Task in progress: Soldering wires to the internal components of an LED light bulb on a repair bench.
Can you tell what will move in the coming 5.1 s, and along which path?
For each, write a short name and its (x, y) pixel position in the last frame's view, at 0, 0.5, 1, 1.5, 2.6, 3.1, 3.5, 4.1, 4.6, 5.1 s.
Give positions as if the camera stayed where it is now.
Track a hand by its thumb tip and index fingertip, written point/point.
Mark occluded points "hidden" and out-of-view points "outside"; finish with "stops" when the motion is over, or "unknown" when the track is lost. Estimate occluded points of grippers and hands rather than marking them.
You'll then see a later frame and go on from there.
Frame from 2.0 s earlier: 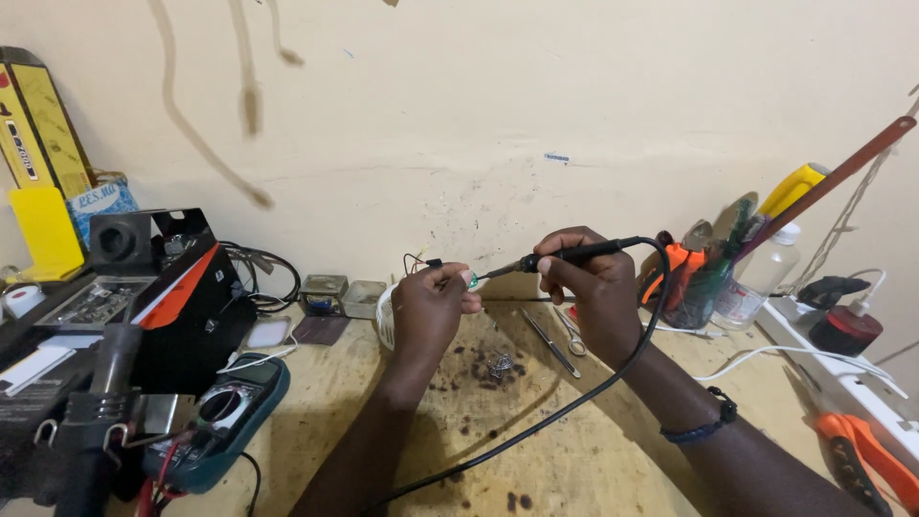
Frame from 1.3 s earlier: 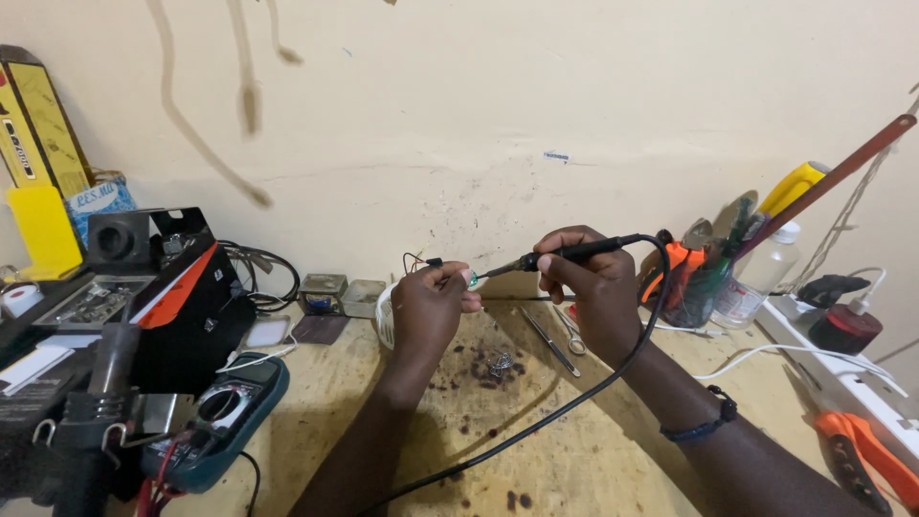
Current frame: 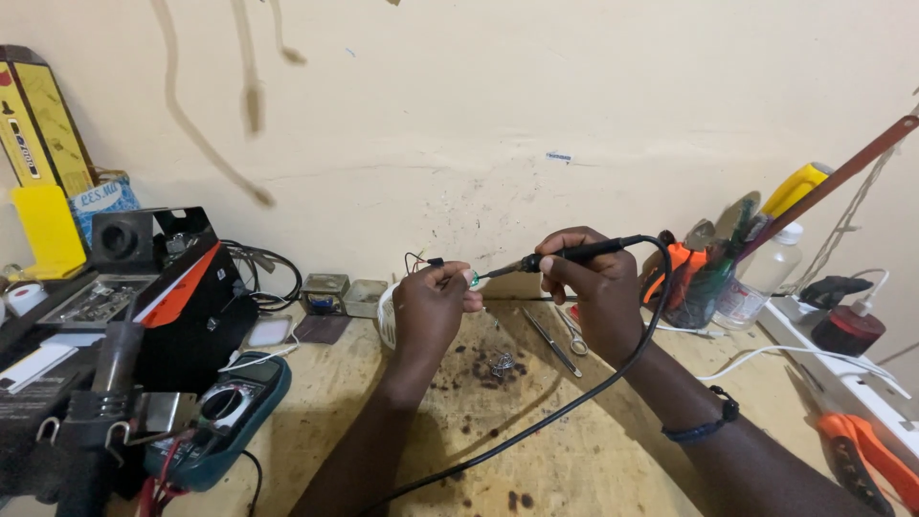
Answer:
black corded soldering iron: (553, 257) (554, 257) (551, 268) (558, 259) (554, 279) (546, 287) stops
right hand: (543, 264)/(544, 254) (542, 264)/(543, 254) (535, 274)/(531, 266) (546, 257)/(546, 251) (545, 275)/(543, 268) (533, 294)/(527, 281) stops

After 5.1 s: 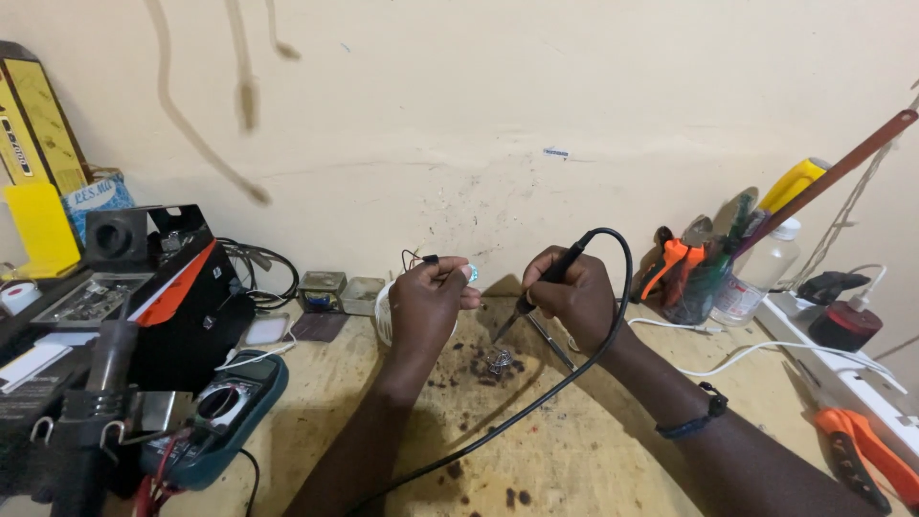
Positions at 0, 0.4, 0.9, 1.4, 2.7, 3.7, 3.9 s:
black corded soldering iron: (543, 286) (544, 281) (493, 274) (333, 278) (552, 268) (552, 277) (547, 285)
small round green circuit board: (472, 273) (472, 273) (314, 242) hidden (385, 278) (463, 316) (470, 319)
left hand: (463, 272)/(465, 262) (462, 272)/(465, 263) (304, 246)/(307, 237) (286, 303)/(292, 305) (371, 278)/(376, 262) (454, 314)/(464, 302) (464, 316)/(469, 303)
right hand: (529, 295)/(523, 282) (531, 287)/(526, 276) (482, 265)/(485, 266) (306, 285)/(318, 288) (565, 246)/(562, 254) (552, 278)/(549, 267) (542, 293)/(536, 278)

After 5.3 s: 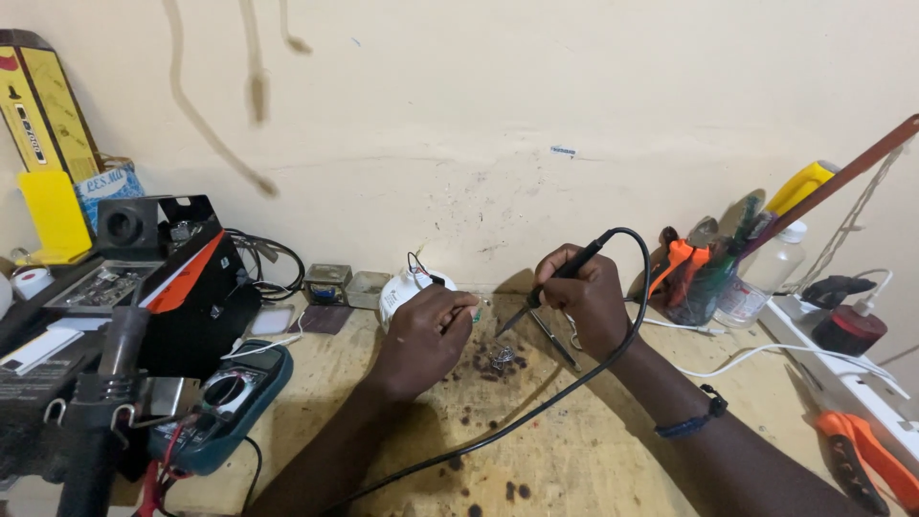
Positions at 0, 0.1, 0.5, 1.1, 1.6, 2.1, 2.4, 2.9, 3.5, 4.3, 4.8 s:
black corded soldering iron: (550, 284) (548, 285) (547, 286) (566, 269) (554, 271) (554, 282) (550, 287) (546, 289) (546, 289) (553, 278) (555, 275)
left hand: (468, 308)/(474, 297) (469, 309)/(475, 298) (468, 310)/(474, 297) (467, 307)/(472, 290) (457, 294)/(462, 289) stops
right hand: (543, 289)/(535, 278) (540, 294)/(532, 280) (540, 295)/(532, 283) (561, 269)/(561, 260) (563, 261)/(567, 263) (543, 286)/(540, 276) (538, 292)/(532, 281) (536, 296)/(532, 283) (533, 297)/(531, 286) (551, 271)/(551, 268) (560, 262)/(559, 263)

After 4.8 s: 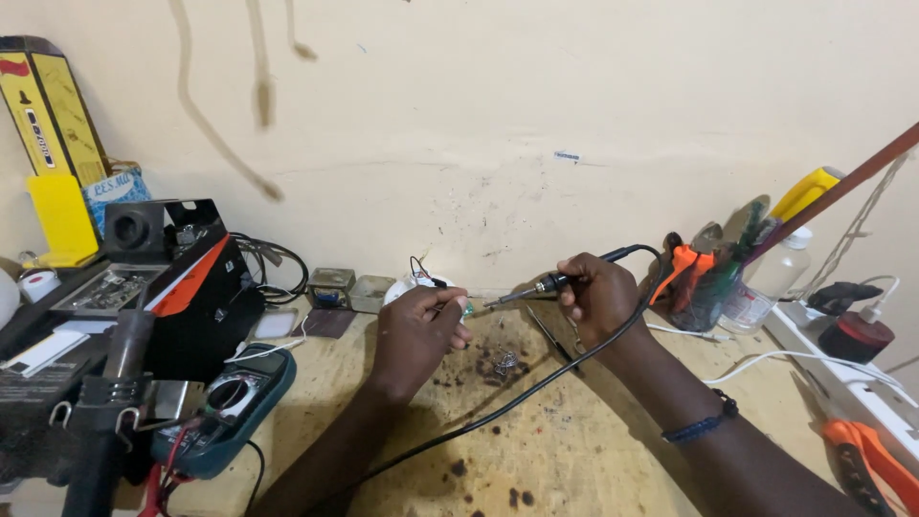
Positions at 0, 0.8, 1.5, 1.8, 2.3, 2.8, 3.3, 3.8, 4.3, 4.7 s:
black corded soldering iron: (559, 280) (553, 274) (551, 277) (551, 275) (554, 274) (554, 274) (493, 283) (339, 292) (344, 282) (462, 224)
small round green circuit board: (468, 309) (467, 305) (468, 306) (468, 306) (468, 306) (451, 291) (284, 267) hidden hidden hidden
left hand: (457, 300)/(462, 295) (456, 300)/(459, 292) (457, 302)/(460, 294) (456, 302)/(459, 293) (456, 301)/(461, 294) (441, 289)/(444, 278) (275, 272)/(279, 256) (288, 301)/(308, 302) (293, 302)/(300, 305) (286, 276)/(292, 261)
right hand: (563, 267)/(562, 268) (550, 268)/(555, 264) (547, 271)/(552, 265) (547, 272)/(551, 265) (549, 271)/(554, 265) (548, 275)/(553, 266) (487, 278)/(493, 275) (316, 305)/(329, 298) (318, 290)/(334, 289) (448, 215)/(455, 218)

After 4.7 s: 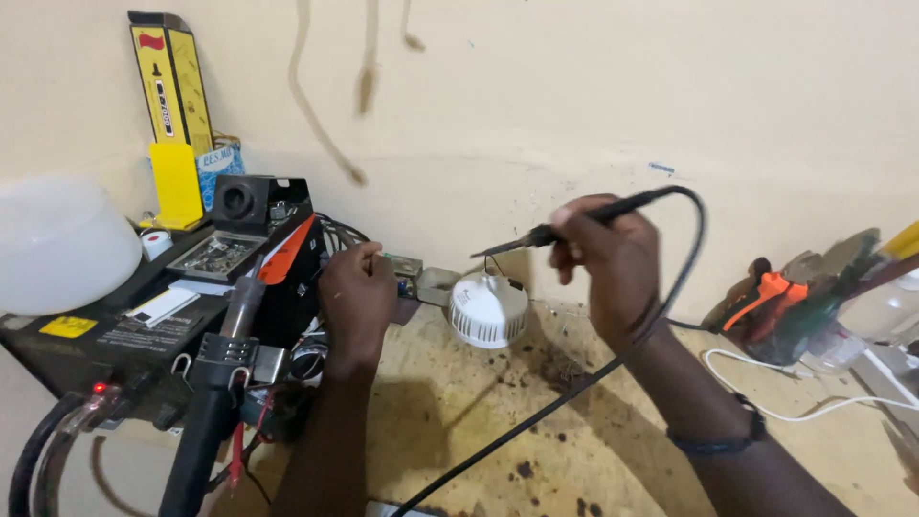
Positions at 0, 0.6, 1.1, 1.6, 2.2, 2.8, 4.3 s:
black corded soldering iron: (567, 227) (629, 264) (616, 259) (434, 296) (621, 237) (626, 275) (653, 273)
small round green circuit board: hidden (553, 337) (445, 255) (368, 248) (432, 252) (575, 337) (551, 284)
left hand: (374, 259)/(378, 245) (546, 326)/(558, 320) (432, 259)/(445, 246) (360, 255)/(365, 241) (414, 252)/(424, 236) (569, 329)/(575, 323) (541, 280)/(541, 268)
right hand: (555, 217)/(560, 221) (653, 253)/(639, 262) (624, 246)/(616, 249) (421, 303)/(427, 294) (617, 229)/(615, 233) (641, 271)/(640, 273) (639, 276)/(638, 266)

